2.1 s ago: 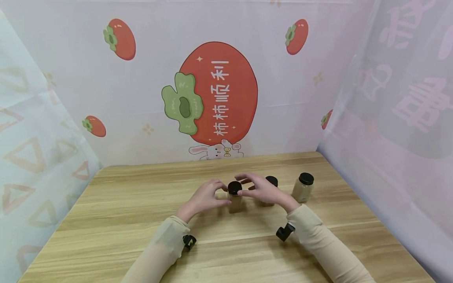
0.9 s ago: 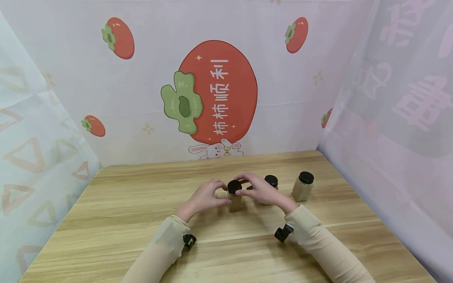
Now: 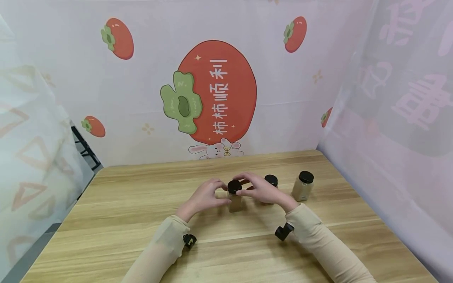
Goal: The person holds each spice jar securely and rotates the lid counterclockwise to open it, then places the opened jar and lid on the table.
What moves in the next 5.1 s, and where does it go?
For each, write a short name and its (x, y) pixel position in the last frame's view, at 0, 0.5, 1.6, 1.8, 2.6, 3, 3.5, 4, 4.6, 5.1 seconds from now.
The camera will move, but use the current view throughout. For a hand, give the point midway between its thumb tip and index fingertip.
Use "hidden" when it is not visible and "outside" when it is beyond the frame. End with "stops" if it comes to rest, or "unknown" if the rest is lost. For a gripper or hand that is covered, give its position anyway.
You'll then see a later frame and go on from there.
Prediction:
black spice jar lid: (234, 186) (234, 185) (234, 183) (234, 183) (237, 179) (238, 179) (241, 179) (243, 181) (245, 188) (246, 196)
right hand: (235, 187) (235, 186) (233, 184) (233, 184) (236, 180) (237, 179) (241, 179) (243, 182) (245, 189) (246, 196)

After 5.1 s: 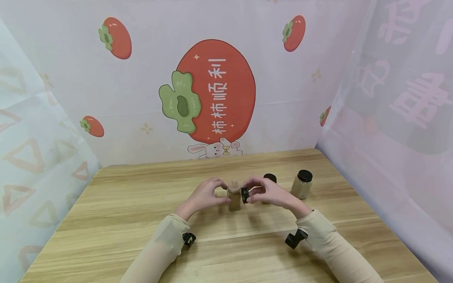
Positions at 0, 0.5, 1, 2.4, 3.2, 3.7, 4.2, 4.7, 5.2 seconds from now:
black spice jar lid: (245, 196) (245, 204) (244, 211) (238, 223) (238, 225) stops
right hand: (245, 195) (245, 205) (244, 212) (238, 226) (237, 228) (239, 229) (238, 230) (238, 230) (240, 226)

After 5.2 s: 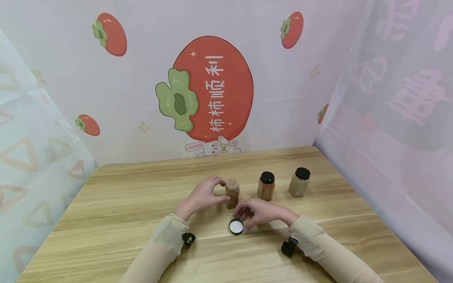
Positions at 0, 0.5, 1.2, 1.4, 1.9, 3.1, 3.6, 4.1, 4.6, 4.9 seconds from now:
left hand: (228, 193) (225, 194) (229, 201) (232, 203) (243, 208) (263, 193) (264, 188) (264, 185) stops
right hand: (238, 225) (246, 213) (262, 206) (267, 204) (276, 196) (276, 178) (273, 175) (271, 176) stops

